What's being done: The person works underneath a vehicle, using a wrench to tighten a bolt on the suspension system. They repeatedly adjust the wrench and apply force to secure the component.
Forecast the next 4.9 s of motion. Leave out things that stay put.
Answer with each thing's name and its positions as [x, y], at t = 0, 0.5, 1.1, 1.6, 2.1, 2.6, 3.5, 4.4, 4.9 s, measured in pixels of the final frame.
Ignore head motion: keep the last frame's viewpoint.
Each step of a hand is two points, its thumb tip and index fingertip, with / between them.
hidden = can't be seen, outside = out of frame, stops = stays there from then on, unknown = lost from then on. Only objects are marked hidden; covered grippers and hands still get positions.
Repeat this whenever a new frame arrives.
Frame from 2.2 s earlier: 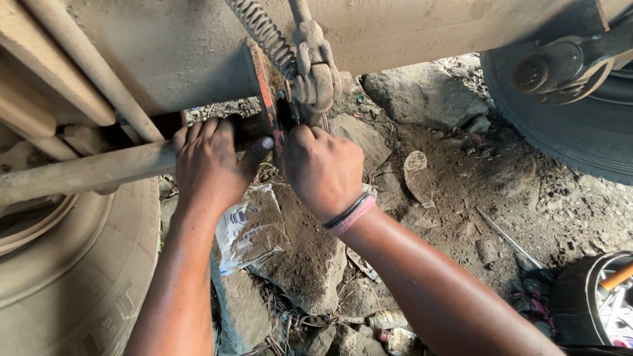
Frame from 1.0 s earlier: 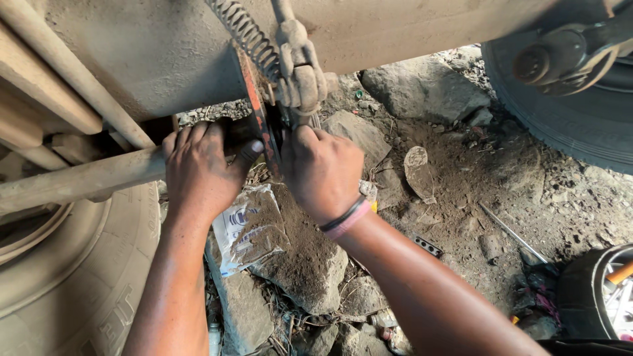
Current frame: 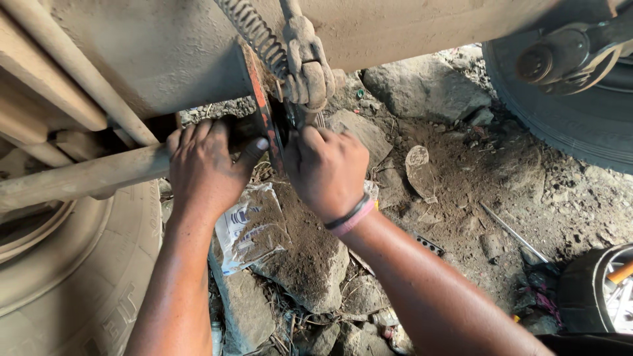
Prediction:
flat dark metal wrench: [294, 121] [396, 121] hidden hidden hidden [271, 17] [275, 17] [268, 18] hidden
left hand: [270, 144]/[226, 143] [270, 143]/[226, 143] [266, 142]/[228, 131] stops
right hand: [289, 138]/[305, 152] [403, 120]/[411, 148] [316, 27]/[318, 24] [293, 48]/[285, 44] [254, 29]/[248, 45] [270, 30]/[257, 33] [278, 12]/[264, 27] [267, 18]/[259, 41] [267, 28]/[266, 43]

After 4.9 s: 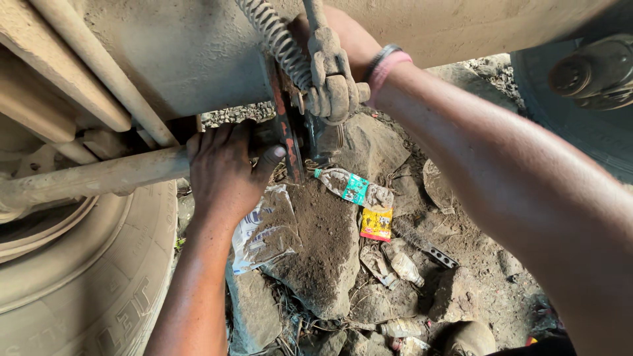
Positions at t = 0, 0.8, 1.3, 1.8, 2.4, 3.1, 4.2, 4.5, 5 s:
flat dark metal wrench: hidden hidden hidden hidden [412, 153] [386, 217] [393, 245] [382, 242] [346, 243]
left hand: [287, 147]/[253, 129] [285, 147]/[248, 132] [289, 148]/[249, 142] [290, 148]/[249, 142] [292, 151]/[249, 151] [263, 169]/[230, 140] [219, 153]/[194, 139] [203, 157]/[183, 159] [221, 158]/[183, 161]
right hand: [297, 31]/[295, 45] [309, 34]/[300, 47] [316, 49]/[317, 50] [313, 47]/[313, 55] [386, 144]/[397, 144] [366, 192]/[377, 188] [382, 246]/[392, 226] [372, 242]/[379, 222] [338, 244]/[344, 229]

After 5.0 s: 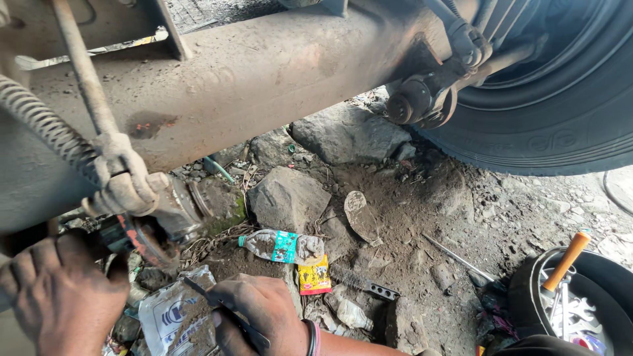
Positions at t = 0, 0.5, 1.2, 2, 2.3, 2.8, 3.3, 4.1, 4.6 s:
flat dark metal wrench: [226, 312] [216, 314] [179, 249] [159, 244] [196, 282] [200, 287] [199, 258] [242, 305] [285, 323]
left hand: [121, 250]/[76, 268] [142, 256]/[92, 233] [141, 259]/[86, 234] [140, 259]/[86, 233] [144, 262]/[90, 234] [149, 262]/[94, 234] [145, 261]/[92, 235] [135, 256]/[81, 232] [100, 258]/[84, 253]
right hand: [220, 315]/[218, 300] [209, 319]/[203, 299] [173, 243]/[171, 239] [168, 242]/[173, 243] [192, 280]/[203, 287] [200, 283]/[210, 288] [196, 264]/[202, 269] [233, 305]/[241, 307] [275, 321]/[279, 320]

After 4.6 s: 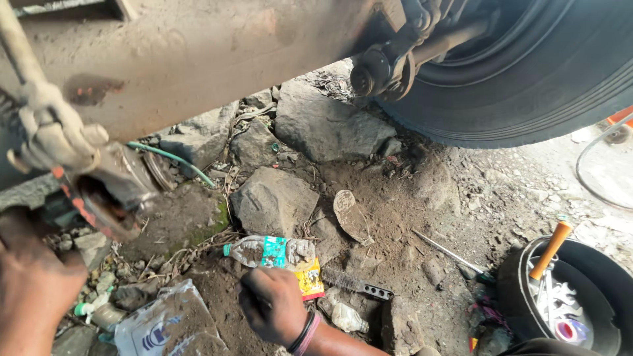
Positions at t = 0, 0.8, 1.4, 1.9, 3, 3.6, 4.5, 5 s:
flat dark metal wrench: [253, 294] [230, 305] [226, 304] [224, 300] [183, 241] [179, 230] [194, 231] [180, 225]
left hand: [71, 250]/[53, 245] [89, 248]/[46, 213] [90, 235]/[48, 210] [89, 176]/[51, 137] [101, 247]/[56, 212] [105, 247]/[59, 213] [108, 247]/[58, 213] [106, 252]/[56, 214]
right hand: [243, 293]/[247, 291] [223, 307]/[234, 307] [220, 305]/[226, 304] [218, 301]/[223, 302] [179, 247]/[186, 245] [181, 237]/[182, 233] [197, 240]/[202, 239] [185, 236]/[184, 231]

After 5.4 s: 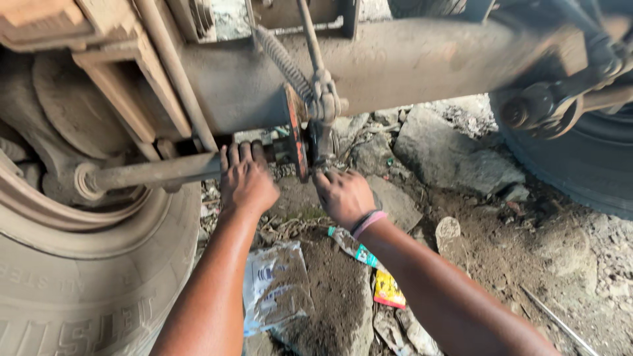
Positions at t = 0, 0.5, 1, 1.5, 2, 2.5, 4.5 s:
flat dark metal wrench: [318, 171] [323, 170] [325, 176] [327, 185] [336, 172] [329, 179] hidden
left hand: [274, 176]/[253, 142] [265, 181]/[255, 144] [269, 178]/[256, 142] [267, 180]/[254, 141] [268, 177]/[255, 141] [268, 177]/[255, 141] [259, 167]/[248, 143]
right hand: [323, 189]/[322, 181] [330, 183]/[328, 179] [327, 189]/[330, 186] [322, 187]/[329, 181] [345, 192]/[345, 184] [334, 197]/[336, 192] [374, 331]/[377, 342]

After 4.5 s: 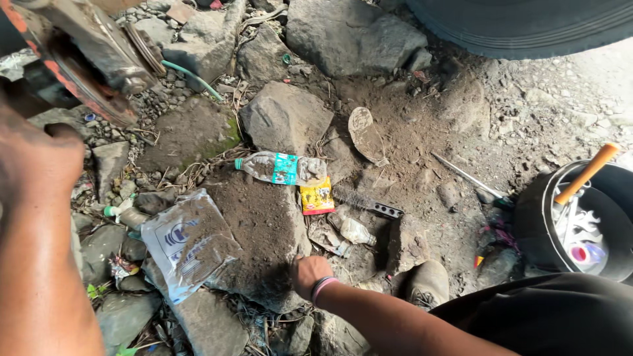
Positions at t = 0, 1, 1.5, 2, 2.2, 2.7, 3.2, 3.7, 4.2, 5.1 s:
flat dark metal wrench: hidden [163, 139] [160, 119] [157, 128] [150, 133] [141, 126] [149, 126] [148, 121] [155, 132] [146, 116]
left hand: [54, 135]/[10, 102] [70, 142]/outside [63, 145]/outside [61, 148]/outside [64, 151]/outside [62, 146]/outside [64, 147]/outside [62, 149]/outside [67, 152]/outside [69, 151]/outside
right hand: [299, 263]/[305, 270] [182, 161]/[186, 151] [177, 142]/[174, 132] [163, 132]/[164, 129] [145, 136]/[147, 149] [155, 130]/[154, 141] [162, 124]/[161, 138] [146, 118]/[156, 134] [169, 134]/[173, 147] [149, 116]/[158, 127]

